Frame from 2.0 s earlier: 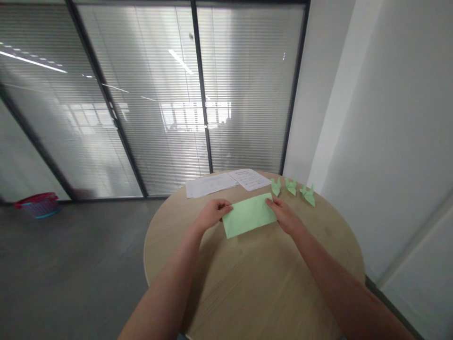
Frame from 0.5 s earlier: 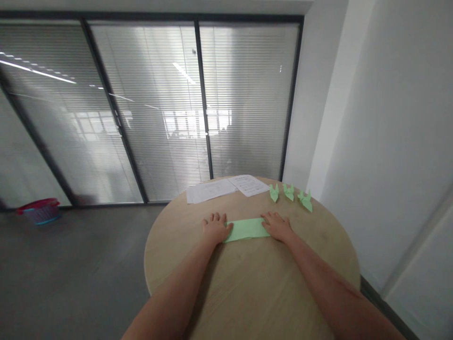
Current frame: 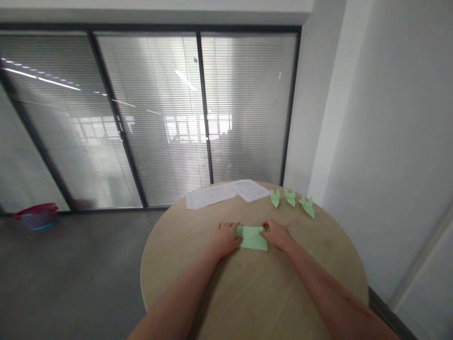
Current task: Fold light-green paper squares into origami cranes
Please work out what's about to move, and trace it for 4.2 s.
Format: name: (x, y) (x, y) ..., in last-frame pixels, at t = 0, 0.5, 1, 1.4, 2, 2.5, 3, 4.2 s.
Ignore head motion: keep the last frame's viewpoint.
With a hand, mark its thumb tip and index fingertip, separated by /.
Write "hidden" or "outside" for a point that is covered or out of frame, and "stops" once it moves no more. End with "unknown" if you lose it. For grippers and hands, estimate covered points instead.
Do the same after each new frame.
light-green origami paper sheet: (251, 237) (244, 243) (241, 242) (237, 242) (237, 240) (236, 246) (240, 244) (257, 216)
left hand: (240, 238)/(241, 224) (236, 231)/(238, 234) (237, 228)/(234, 234) (238, 230)/(238, 230) (237, 227)/(238, 226) (240, 229)/(241, 229) (240, 230)/(241, 227) (237, 222)/(236, 230)
right hand: (262, 232)/(262, 228) (256, 223)/(257, 224) (255, 229)/(255, 217) (255, 230)/(252, 224) (255, 227)/(251, 225) (259, 229)/(253, 226) (252, 229)/(250, 228) (272, 207)/(269, 206)

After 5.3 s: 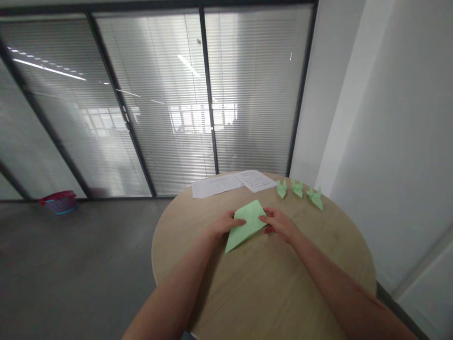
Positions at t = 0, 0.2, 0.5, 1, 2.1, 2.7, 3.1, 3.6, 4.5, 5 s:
left hand: (248, 225)/(248, 222) (244, 214)/(241, 219) (243, 210)/(241, 219) (244, 212)/(241, 221) (240, 207)/(241, 210) (243, 215)/(242, 209) (241, 221)/(245, 214) (245, 225)/(246, 216) (233, 225)/(234, 228) (230, 223)/(230, 225)
right hand: (257, 219)/(256, 215) (260, 217)/(259, 213) (257, 217)/(255, 213) (254, 218)/(252, 218) (263, 229)/(246, 220) (255, 219)/(251, 219) (255, 225)/(252, 219) (260, 228)/(250, 220) (255, 227)/(252, 221) (255, 226)/(252, 221)

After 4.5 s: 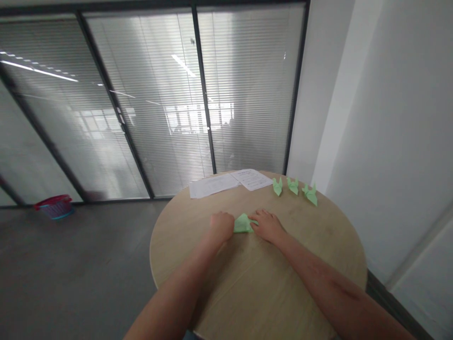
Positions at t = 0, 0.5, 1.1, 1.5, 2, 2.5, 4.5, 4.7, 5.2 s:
light-green origami paper sheet: (243, 224) (242, 225) (249, 225) (250, 224) (252, 224) (250, 223) (250, 216) stops
left hand: (231, 223)/(231, 226) (227, 221)/(227, 223) (246, 223)/(246, 215) (247, 227)/(246, 214) (247, 227)/(246, 214) (246, 231)/(247, 215) (239, 212)/(247, 204) (237, 211)/(244, 205) (239, 208)/(243, 202)
right hand: (252, 224)/(249, 218) (252, 224)/(249, 218) (252, 223)/(249, 217) (255, 224)/(253, 221) (276, 232)/(276, 235) (270, 216)/(265, 211) (255, 209)/(251, 204) (258, 213)/(252, 200) (262, 217)/(249, 209)

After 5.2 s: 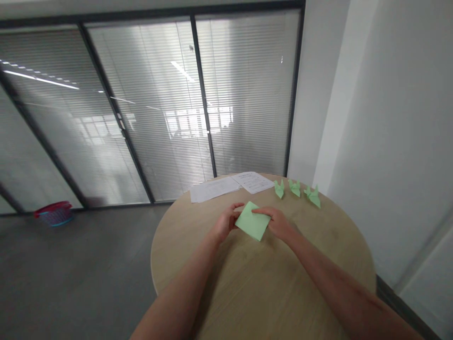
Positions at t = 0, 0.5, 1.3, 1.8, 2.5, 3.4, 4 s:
light-green origami paper sheet: (253, 221) (250, 228) (247, 219) (255, 209) (252, 203) (242, 214) (249, 223)
left hand: (241, 211)/(245, 205) (247, 213)/(246, 217) (238, 205)/(240, 210) (250, 218)/(243, 229) (248, 218)/(246, 224) (239, 207)/(240, 212) (249, 212)/(248, 217)
right hand: (264, 220)/(251, 213) (260, 224)/(247, 218) (248, 222)/(246, 219) (262, 209)/(258, 205) (259, 209)/(257, 208) (252, 221)/(249, 221) (256, 215)/(251, 206)

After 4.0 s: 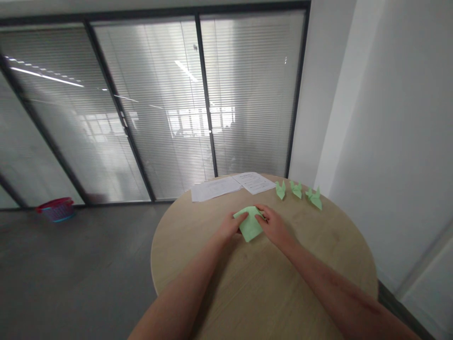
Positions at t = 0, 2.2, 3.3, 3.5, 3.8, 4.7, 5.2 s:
light-green origami paper sheet: (250, 224) (259, 216) (258, 223) (256, 220) (254, 221) (254, 229) (257, 237)
left hand: (250, 213)/(249, 218) (250, 218)/(251, 215) (253, 223)/(255, 225) (251, 217)/(249, 218) (249, 214)/(245, 201) (247, 221)/(248, 212) (248, 232)/(251, 225)
right hand: (257, 216)/(253, 207) (260, 214)/(267, 196) (254, 217)/(249, 213) (254, 217)/(250, 213) (252, 219)/(249, 216) (255, 224)/(253, 223) (258, 232)/(253, 216)

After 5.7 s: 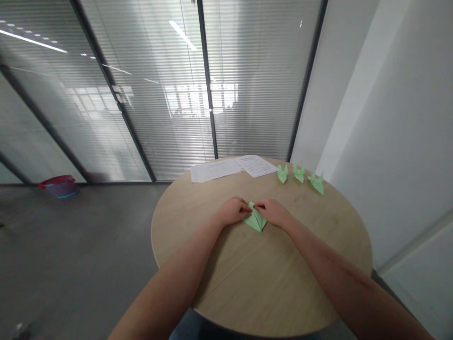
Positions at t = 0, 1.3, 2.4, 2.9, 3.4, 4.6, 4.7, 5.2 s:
left hand: (249, 215)/(252, 215) (244, 229)/(254, 233) (249, 236)/(256, 229) (250, 240)/(258, 231) (250, 241)/(259, 231) (249, 239)/(260, 227) stops
right hand: (255, 209)/(251, 210) (260, 220)/(258, 220) (262, 221)/(258, 223) (263, 223)/(259, 225) (260, 220)/(261, 226) (264, 226)/(253, 211) (264, 226)/(253, 210) (278, 219)/(263, 202)

